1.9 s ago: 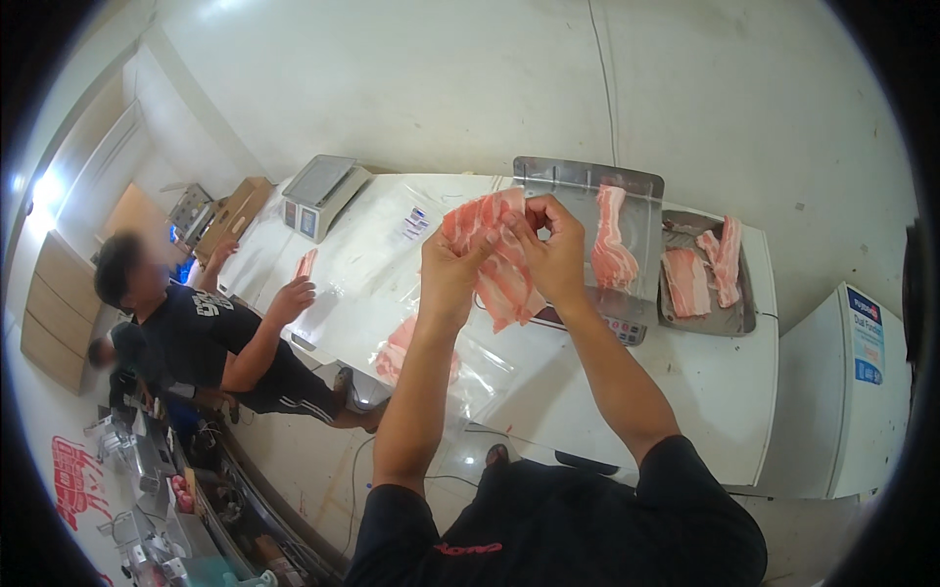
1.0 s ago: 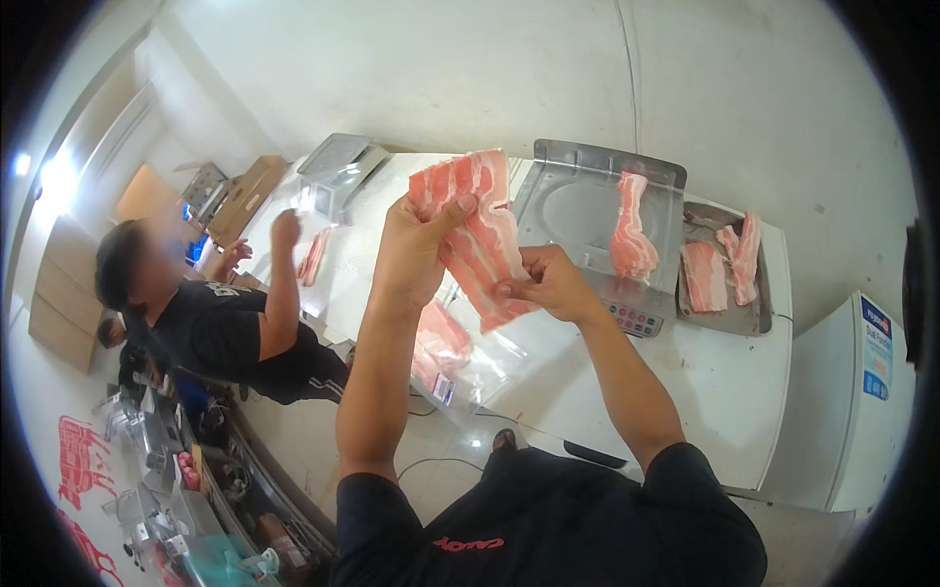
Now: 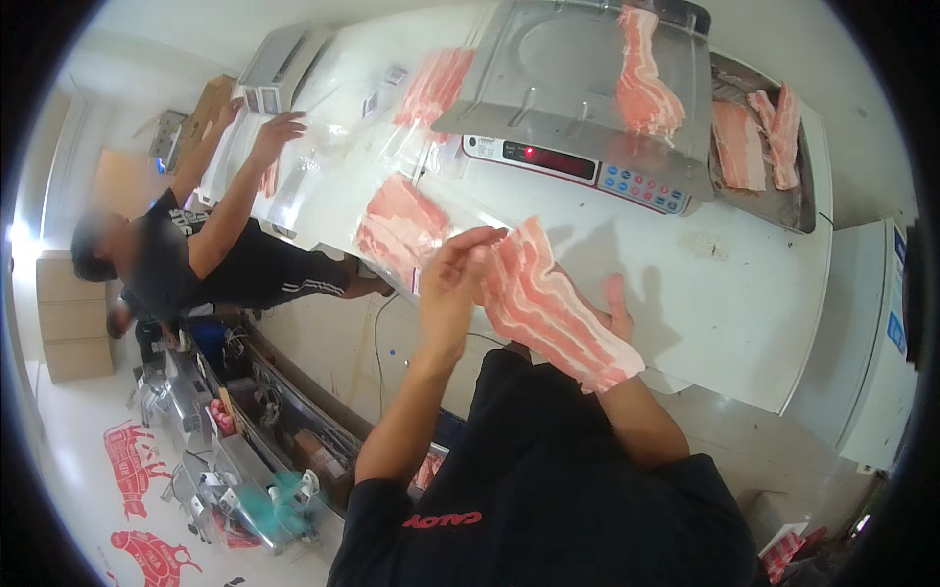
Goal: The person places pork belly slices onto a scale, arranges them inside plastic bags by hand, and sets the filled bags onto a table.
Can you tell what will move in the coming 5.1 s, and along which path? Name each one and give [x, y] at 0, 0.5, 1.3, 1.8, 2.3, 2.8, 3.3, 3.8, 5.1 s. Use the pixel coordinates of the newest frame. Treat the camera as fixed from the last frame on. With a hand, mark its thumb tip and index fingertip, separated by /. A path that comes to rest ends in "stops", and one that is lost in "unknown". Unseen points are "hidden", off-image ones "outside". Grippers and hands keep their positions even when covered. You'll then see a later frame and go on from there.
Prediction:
clear plastic bag of pork belly: [423, 235] [398, 238] [337, 258] [325, 255] [344, 250] [352, 255] [374, 241] [363, 277] [363, 277]
bunch of pork belly slices: [551, 308] [532, 331] [392, 243] [403, 239] [408, 244] [420, 252] hidden hidden hidden
bunch of pork belly slices: hidden hidden hidden hidden hidden hidden hidden [639, 62] [486, 183]
left hand: [480, 248]/[477, 233] [457, 308]/[449, 306] [475, 320]/[470, 299] [382, 259]/[372, 227] [390, 208]/[373, 175] [411, 176]/[394, 148] [428, 197]/[405, 162] [495, 166]/[477, 103] [472, 207]/[483, 162]
right hand: [624, 273]/[542, 269] [576, 292]/[516, 297] [404, 210]/[378, 220] [424, 221]/[401, 220] [454, 276]/[477, 263] [456, 274]/[468, 279] [479, 297]/[500, 310] [645, 104]/[662, 83] [490, 212]/[496, 163]

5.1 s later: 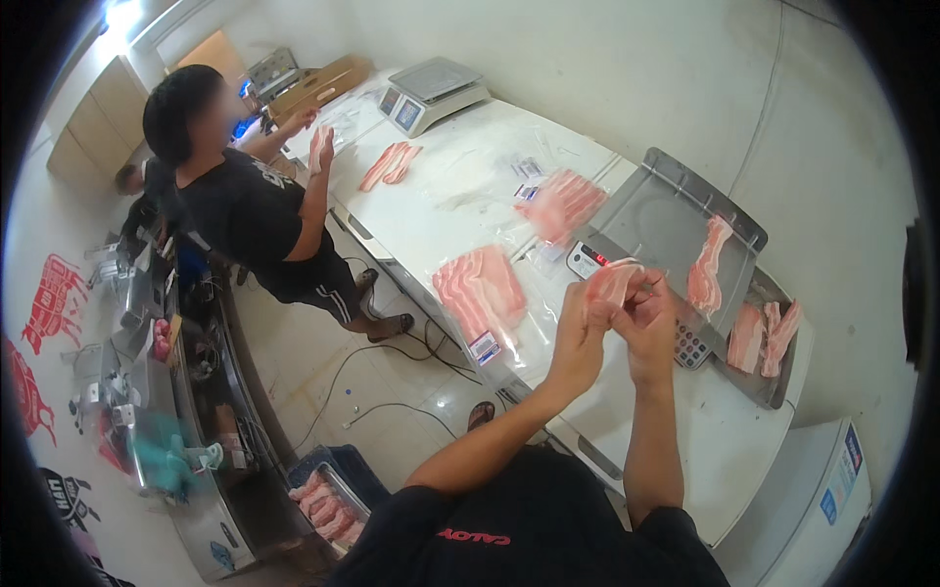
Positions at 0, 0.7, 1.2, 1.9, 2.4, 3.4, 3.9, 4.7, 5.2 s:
bunch of pork belly slices: [611, 288] [608, 314] [518, 234] [615, 282] [520, 174] [611, 249] [606, 320] [576, 424] [550, 419]
left hand: [599, 298]/[610, 274] [605, 301]/[611, 275] [502, 200]/[510, 189] [620, 272]/[633, 262] [476, 141]/[480, 119] [622, 235]/[624, 218] [608, 285]/[610, 267] [544, 353]/[537, 334] [500, 378]/[501, 370]
right hand: [607, 306]/[622, 279] [597, 322]/[611, 312] [722, 371]/[735, 361] [634, 283]/[645, 270] [794, 408]/[785, 386] [637, 205]/[660, 175] [608, 374]/[605, 370] [631, 416]/[580, 404] [591, 409]/[544, 398]

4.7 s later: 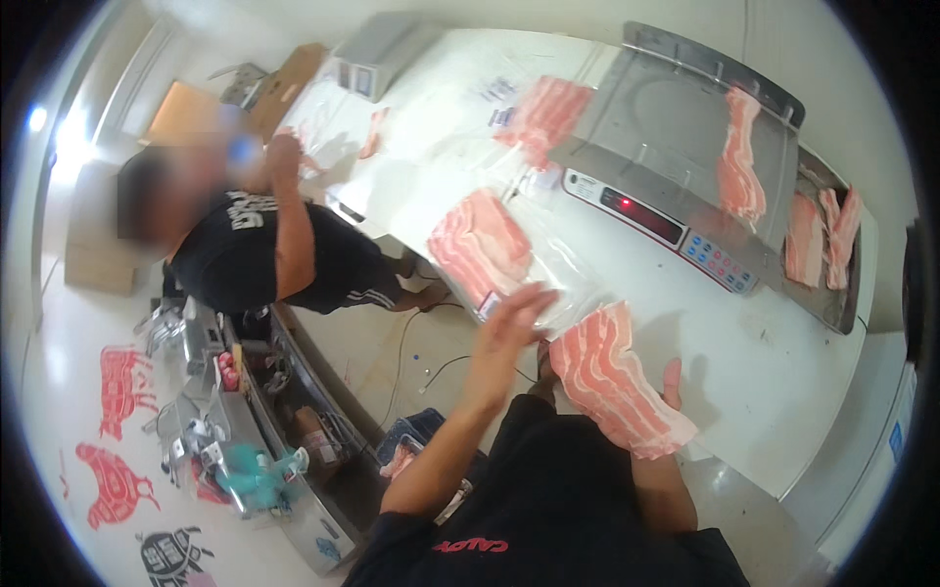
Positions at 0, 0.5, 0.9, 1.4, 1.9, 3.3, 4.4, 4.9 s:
clear plastic bag of pork belly: [496, 261] [495, 257] [489, 254] [501, 259] [505, 264] [515, 265] [513, 261] [522, 263]
bunch of pork belly slices: [614, 382] [588, 376] [501, 256] [494, 243] [515, 253] [502, 238] [502, 240] [516, 246]
left hand: [545, 319]/[542, 291] [521, 341]/[518, 334] [520, 348]/[525, 333] [480, 250]/[471, 202] [501, 300]/[492, 224] [478, 258]/[463, 206] [516, 329]/[527, 267] [499, 176]/[500, 168]
right hand: [680, 362]/[614, 359] [633, 358]/[579, 351] [535, 245]/[498, 233] [507, 224]/[486, 210] [562, 290]/[570, 284] [503, 304]/[502, 256] [574, 339]/[576, 304] [605, 288]/[610, 287]

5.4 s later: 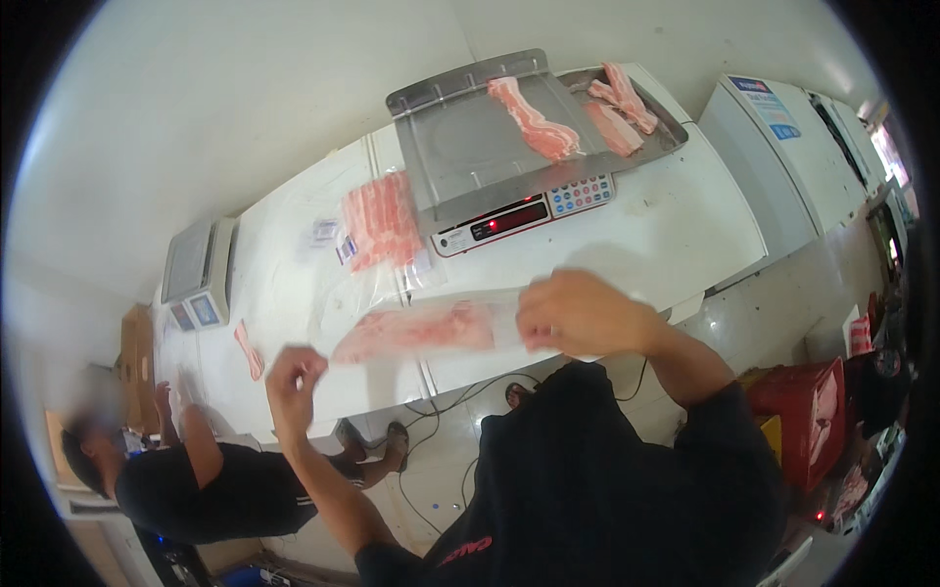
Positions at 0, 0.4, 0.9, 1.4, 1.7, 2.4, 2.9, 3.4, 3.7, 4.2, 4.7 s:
clear plastic bag of pork belly: [433, 329] [465, 342] [441, 360] stops
bunch of pork belly slices: hidden [533, 114] [508, 118] [491, 56] [498, 128] [529, 211] [526, 225] [604, 264] [609, 303] [572, 348] [549, 342]
left hand: [321, 364]/[318, 361] [443, 357]/[412, 321] [460, 255]/[429, 215] [466, 45]/[470, 37] [489, 141]/[491, 114] [495, 240]/[497, 221] [524, 230]/[515, 216] [545, 254]/[541, 252] [530, 334]/[506, 338] [512, 368]/[505, 367] [495, 367]/[470, 358]
right hand: [534, 351]/[533, 334] [552, 137]/[560, 120] [512, 143]/[513, 134] [515, 51]/[519, 22] [522, 155]/[527, 128] [561, 203]/[543, 189] [551, 247]/[536, 220] [644, 212]/[591, 247] [624, 239]/[570, 283] [562, 309]/[528, 343] [530, 318]/[500, 340]

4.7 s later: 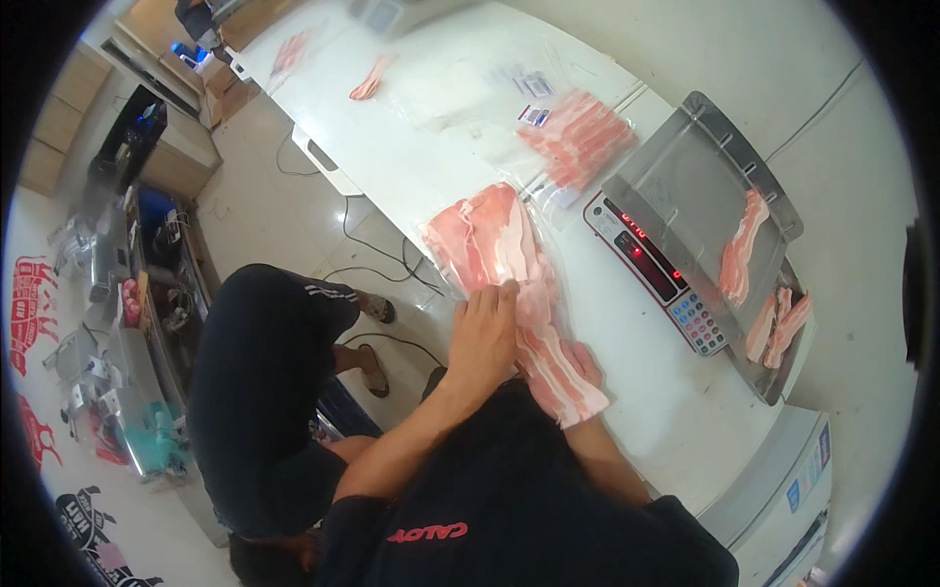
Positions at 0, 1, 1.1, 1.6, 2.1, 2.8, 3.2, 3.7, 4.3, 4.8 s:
clear plastic bag of pork belly: [492, 257] [477, 240] [477, 238] [482, 254] [498, 256] [480, 248] [492, 248] [485, 245] [490, 247] [501, 258]
bunch of pork belly slices: [555, 364] [546, 378] [547, 377] [545, 371] [551, 337] [483, 289] [498, 291] [463, 254] stops
left hand: [512, 324]/[511, 297] [490, 284]/[495, 269] [490, 280]/[494, 266] [495, 329]/[495, 303] [517, 356]/[517, 325] [548, 378]/[555, 345] [515, 342]/[510, 323] [512, 340]/[509, 330] [516, 342]/[517, 323] [432, 258]/[434, 224]
right hand: [572, 335]/[537, 315] [580, 366]/[542, 342] [580, 365]/[541, 341] [573, 351]/[538, 324] [572, 309]/[544, 288] [522, 259]/[491, 239] [522, 287]/[493, 268] [492, 235]/[464, 219] [491, 230]/[466, 216] [487, 282]/[499, 259]

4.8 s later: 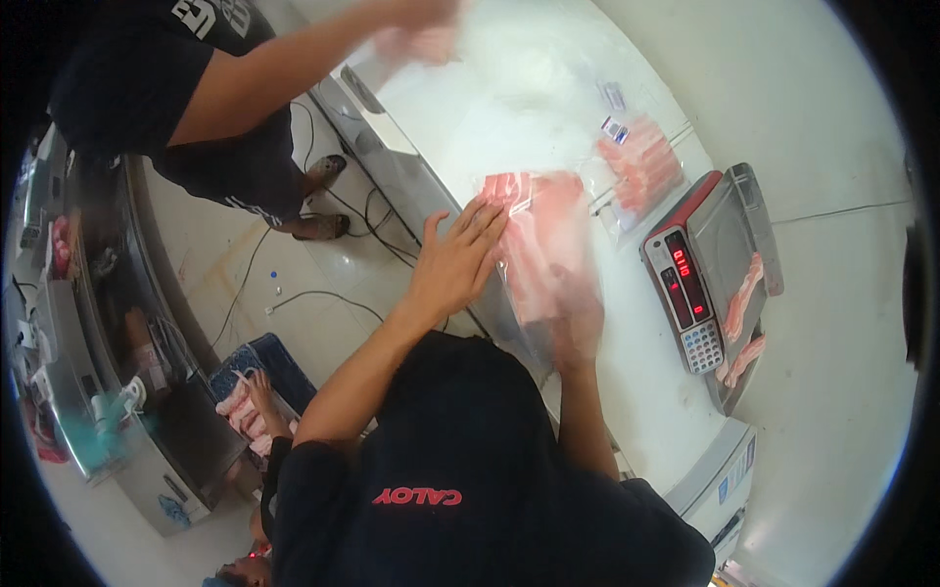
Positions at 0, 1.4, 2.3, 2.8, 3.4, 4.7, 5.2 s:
clear plastic bag of pork belly: [540, 257] [569, 260] [580, 266] stops
bunch of pork belly slices: hidden hidden [777, 329] [749, 382] [710, 431] [657, 398] [637, 425]
left hand: [493, 251]/[503, 214] [541, 200]/[544, 164] [797, 325]/[807, 307] [742, 389]/[740, 370] [716, 445]/[720, 421] [683, 383]/[681, 362] [652, 380]/[647, 373]
right hand: [547, 287]/[555, 264] [570, 317]/[583, 304] [804, 323]/[812, 321] [723, 403]/[743, 403] [691, 437]/[698, 437] [635, 427]/[637, 421] [667, 419]/[637, 393]

